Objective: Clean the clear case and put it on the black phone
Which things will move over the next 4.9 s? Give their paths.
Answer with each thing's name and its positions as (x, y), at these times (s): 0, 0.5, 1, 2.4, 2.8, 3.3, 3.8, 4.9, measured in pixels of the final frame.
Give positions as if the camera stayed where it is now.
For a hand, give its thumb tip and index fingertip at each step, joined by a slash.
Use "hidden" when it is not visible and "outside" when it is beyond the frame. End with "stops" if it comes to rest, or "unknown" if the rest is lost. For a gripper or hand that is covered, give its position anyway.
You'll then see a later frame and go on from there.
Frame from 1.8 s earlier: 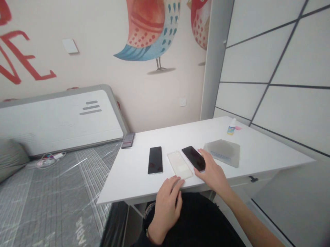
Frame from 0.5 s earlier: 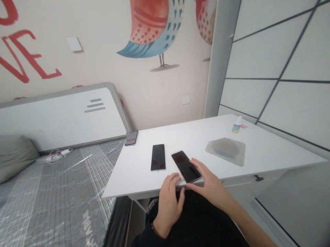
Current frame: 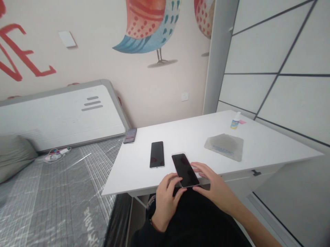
left hand: (183, 186)/(182, 179) (179, 185)/(179, 178) (178, 186)/(178, 178) (175, 186)/(175, 178) (180, 181)/(174, 169) (181, 187)/(179, 192) (182, 189)/(183, 201) (180, 189)/(180, 201)
right hand: (195, 184)/(189, 166) (192, 185)/(192, 179) (190, 185)/(192, 181) (194, 183)/(197, 175) (195, 183)/(192, 170) (195, 188)/(190, 175) (195, 189)/(191, 193) (194, 189)/(194, 198)

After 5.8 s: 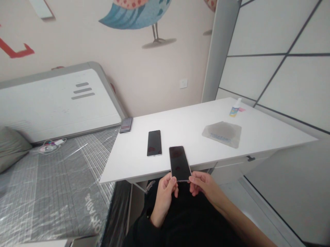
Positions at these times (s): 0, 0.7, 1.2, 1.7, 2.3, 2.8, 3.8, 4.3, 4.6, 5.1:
black smartphone: (179, 163) (179, 160) (170, 146) stops
clear phone case: (179, 165) (179, 160) (170, 147) (169, 144) hidden hidden hidden hidden hidden hidden
gray cleaning cloth: (223, 133) (223, 133) (223, 131) (222, 129) (162, 143) (165, 141) hidden hidden (166, 135) (168, 130)
left hand: (177, 174)/(176, 186) (176, 172)/(177, 182) (167, 159)/(167, 166) (162, 148)/(160, 148) (174, 156)/(162, 138) (176, 156)/(163, 137) unknown
right hand: (187, 176)/(192, 186) (188, 172)/(190, 181) (179, 159)/(180, 163) (208, 128)/(210, 124) (165, 149)/(159, 143) (167, 153)/(161, 146) unknown

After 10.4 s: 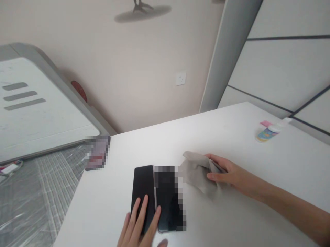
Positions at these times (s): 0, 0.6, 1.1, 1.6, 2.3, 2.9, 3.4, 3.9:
gray cleaning cloth: (200, 173) outside (208, 220) (216, 158) (209, 184) stops
small spray bottle: (270, 132) (270, 132) (270, 132) (270, 132) (270, 132) (272, 134) (254, 188) (231, 180)
right hand: (205, 174)/(197, 163) outside (222, 203)/(223, 208) (245, 171)/(231, 167) (218, 185)/(208, 161) (266, 133)/(268, 127) (241, 166)/(226, 159) (223, 172)/(205, 166)

